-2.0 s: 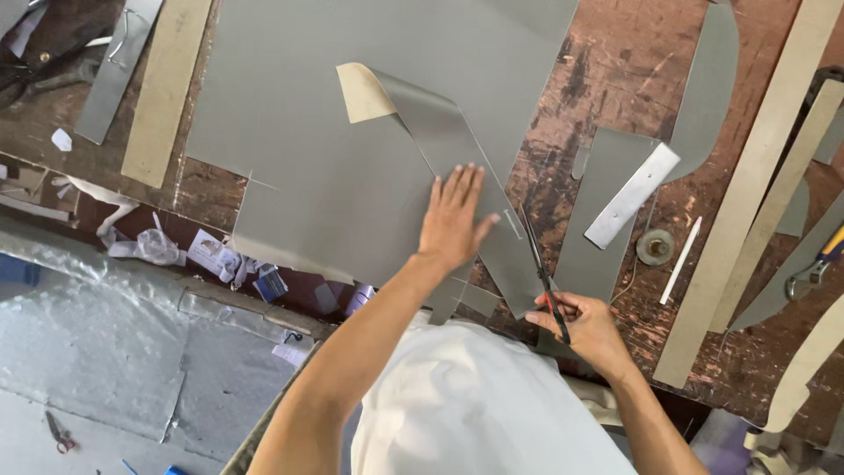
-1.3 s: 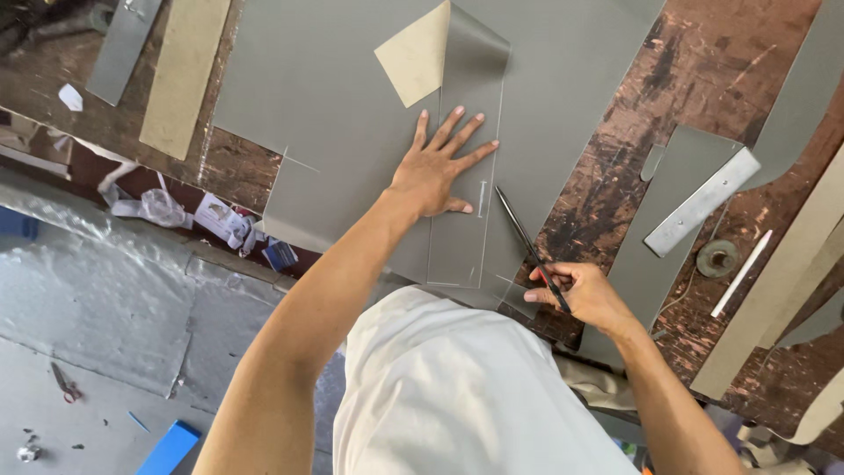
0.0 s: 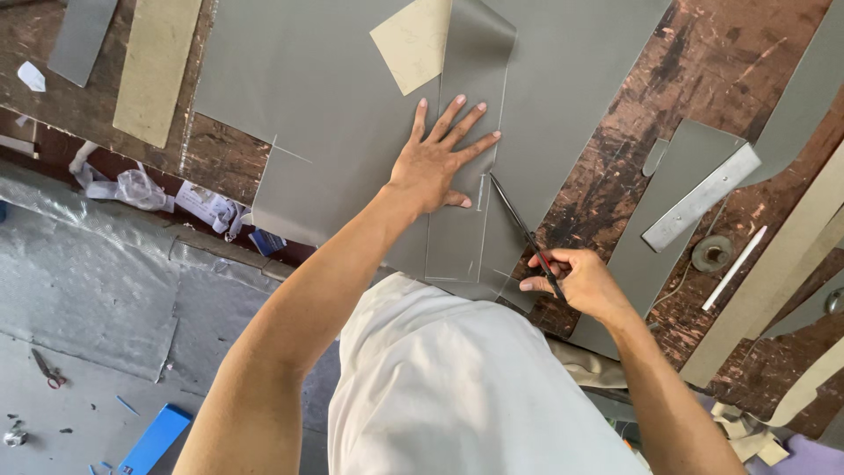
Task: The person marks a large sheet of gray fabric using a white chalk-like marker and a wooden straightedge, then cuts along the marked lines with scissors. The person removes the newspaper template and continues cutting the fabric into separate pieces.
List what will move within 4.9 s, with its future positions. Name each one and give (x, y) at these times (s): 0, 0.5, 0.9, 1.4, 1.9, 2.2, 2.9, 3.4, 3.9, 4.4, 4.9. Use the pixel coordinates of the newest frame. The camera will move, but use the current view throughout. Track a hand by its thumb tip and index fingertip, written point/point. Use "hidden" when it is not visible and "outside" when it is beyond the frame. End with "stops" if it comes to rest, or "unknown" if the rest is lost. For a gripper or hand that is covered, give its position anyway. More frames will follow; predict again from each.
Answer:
scissors with red and black handles: (534, 245) (534, 244) (517, 245) (498, 244) (547, 262) (539, 263) (543, 258) (536, 260) (499, 258) (488, 255) (522, 251)
gray fabric strip with beige back and chalk marks: (475, 125) (475, 125) (475, 125) (452, 107) (474, 115) (473, 118) (473, 118) (473, 118) (456, 101) (442, 100) (443, 98)
left hand: (467, 211)/(498, 134) (467, 211)/(498, 134) (468, 212)/(499, 134) (491, 205)/(490, 127) (481, 198)/(501, 112) (476, 197)/(504, 110) (478, 196)/(504, 110) (477, 197)/(504, 109) (487, 190)/(481, 104) (488, 189)/(472, 107) (488, 189)/(472, 107)
right hand: (522, 289)/(535, 271) (524, 287)/(534, 272) (504, 287)/(515, 275) (480, 274)/(479, 272) (532, 298)/(542, 286) (535, 306)/(544, 292) (540, 302)/(547, 288) (527, 305)/(537, 291) (480, 295)/(482, 289) (474, 283)/(470, 286) (490, 274)/(496, 272)

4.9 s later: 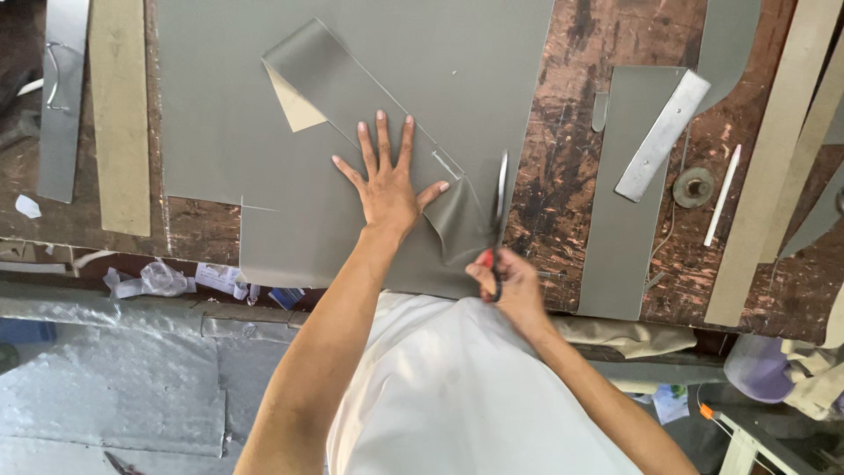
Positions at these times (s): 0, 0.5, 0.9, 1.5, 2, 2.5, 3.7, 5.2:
scissors with red and black handles: (497, 237) (585, 207) stops
white marking pencil: (723, 195) (723, 195) (732, 174) (447, 215) (446, 227) (464, 213) (458, 172) (584, 265)
gray fabric strip with beige back and chalk marks: (376, 119) (398, 64) (383, 67) (379, 76) (379, 76) (379, 76) (379, 76) (508, 226)
left hand: (447, 189)/(406, 118) (415, 140)/(402, 75) (413, 202)/(399, 147) (414, 215)/(396, 147) (415, 216)/(395, 147) (415, 217)/(394, 145) (415, 219)/(388, 144) (426, 212)/(405, 178)
right hand: (470, 268)/(478, 265) (640, 226)/(654, 199) (731, 206)/(732, 175) (429, 211)/(419, 198) (425, 215)/(416, 203) (436, 205)/(429, 193) (426, 172)/(420, 163) (560, 269)/(573, 239)

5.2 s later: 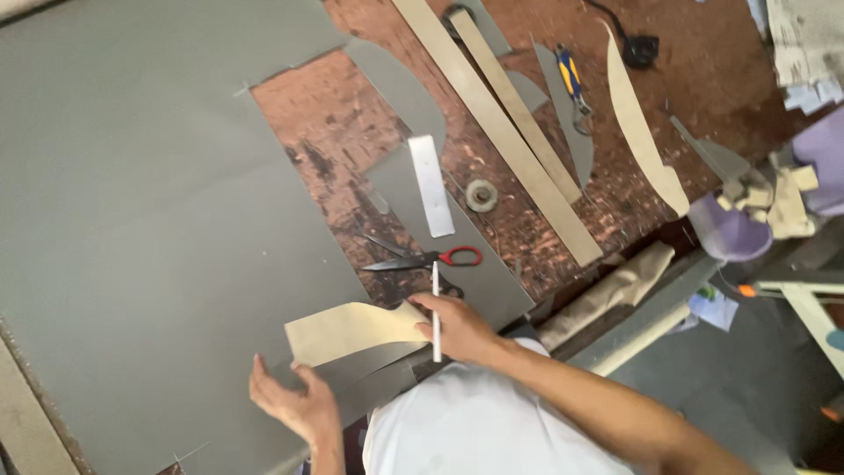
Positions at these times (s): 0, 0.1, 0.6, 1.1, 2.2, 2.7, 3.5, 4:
white marking pencil: (437, 311) (474, 317) outside (766, 214) (604, 283) (602, 263) (818, 238) outside
gray fabric strip with beige back and chalk marks: (359, 330) (394, 331) (802, 207) hidden hidden hidden hidden hidden
wide gray fabric piece with slot: (448, 244) (448, 244) (448, 244) (448, 244) (362, 218) (373, 208) (684, 255) outside
left hand: (297, 365)/(262, 356) (331, 342)/(302, 327) (436, 243)/(393, 235) (403, 247)/(381, 226) (356, 210)/(307, 201) (378, 214)/(364, 204) (477, 257)/(471, 242) (480, 291)/(475, 277)
right hand: (420, 329)/(415, 300) (453, 330)/(447, 305) (821, 221)/(823, 202) (744, 209)/(740, 203) (583, 284)/(574, 272) (573, 264)/(567, 248) (777, 237)/(775, 219) outside

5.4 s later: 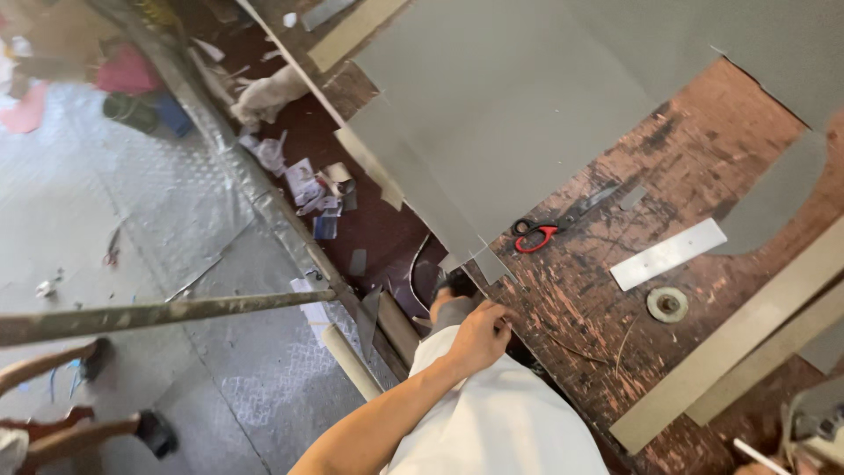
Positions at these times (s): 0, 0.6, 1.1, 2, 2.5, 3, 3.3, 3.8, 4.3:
white marking pencil: hidden (653, 328) (486, 216) (601, 316) outside outside outside stops
long beige strip: (765, 310) (765, 310) (765, 310) (765, 310) (765, 310) (765, 310) (765, 310) (765, 310) outside
shorter beige strip: (778, 346) (778, 346) (778, 346) (778, 346) (778, 346) (778, 346) (778, 346) (798, 330) (765, 288)
curved beige fabric scrap: hidden (647, 273) (350, 149) hidden hidden hidden hidden hidden hidden
tapered gray fabric scrap: hidden (614, 287) (365, 176) hidden hidden hidden hidden hidden hidden
left hand: (509, 327)/(517, 319) (552, 246)/(566, 227) (328, 144)/(337, 140) (485, 119)/(490, 105) (512, 270)/(512, 249) (491, 270)/(485, 262) (509, 282)/(506, 262) (827, 310)/outside (793, 315)/(830, 277)

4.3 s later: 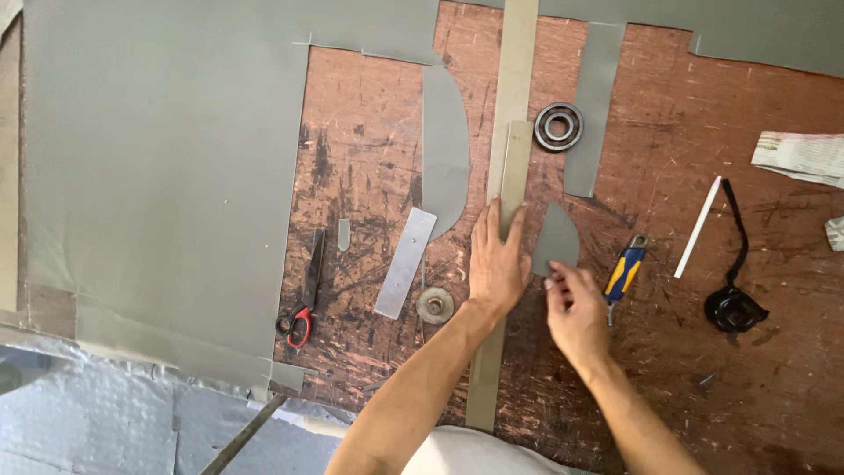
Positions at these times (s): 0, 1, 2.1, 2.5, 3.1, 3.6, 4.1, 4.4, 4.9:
scissors with red and black handles: (306, 301) (306, 301) (306, 301) (306, 301) (366, 295) (624, 256) (733, 116) (695, 40) (678, 31)
long beige strip: (508, 112) (522, 146) outside hidden hidden hidden hidden hidden hidden
shorter beige strip: (508, 218) (523, 258) outside hidden hidden hidden hidden hidden hidden
left hand: (520, 251)/(519, 204) (454, 290)/(446, 261) (524, 371)/(529, 378) (351, 312)/(306, 301) (393, 329)/(381, 320) (622, 261)/(632, 245) (619, 193)/(612, 155) (609, 202)/(605, 163) (594, 216)/(598, 181)
right hand: (546, 287)/(549, 264) (518, 288)/(532, 263) outside (663, 333)/(657, 319) (568, 303)/(561, 289) (686, 274)/(647, 261) (752, 158)/(737, 138) (713, 82)/(702, 64) (674, 79)/(680, 59)

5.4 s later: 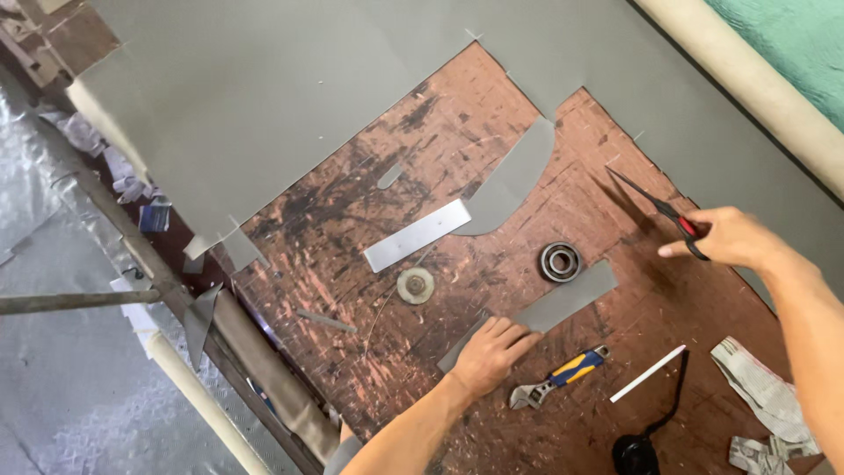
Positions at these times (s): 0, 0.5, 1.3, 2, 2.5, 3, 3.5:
scissors with red and black handles: (667, 212) (459, 183) (451, 289) (21, 145) outside (178, 107) (180, 108)
narrow gray fabric strip: (567, 298) (423, 351) (290, 338) (153, 267) outside hidden hidden
curved gray fabric scrap: (512, 178) (512, 178) (478, 269) (152, 257) outside hidden hidden
left hand: (513, 352)/(538, 333) (379, 367)/(346, 327) (259, 333)/(276, 310) (99, 241)/(104, 228) outside outside/(2, 31) outside
right hand: (656, 252)/(677, 229) (478, 205)/(502, 181) (435, 275)/(456, 252) (139, 221)/(163, 199) (91, 75)/(129, 62) (186, 140)/(215, 148) (187, 149)/(221, 160)

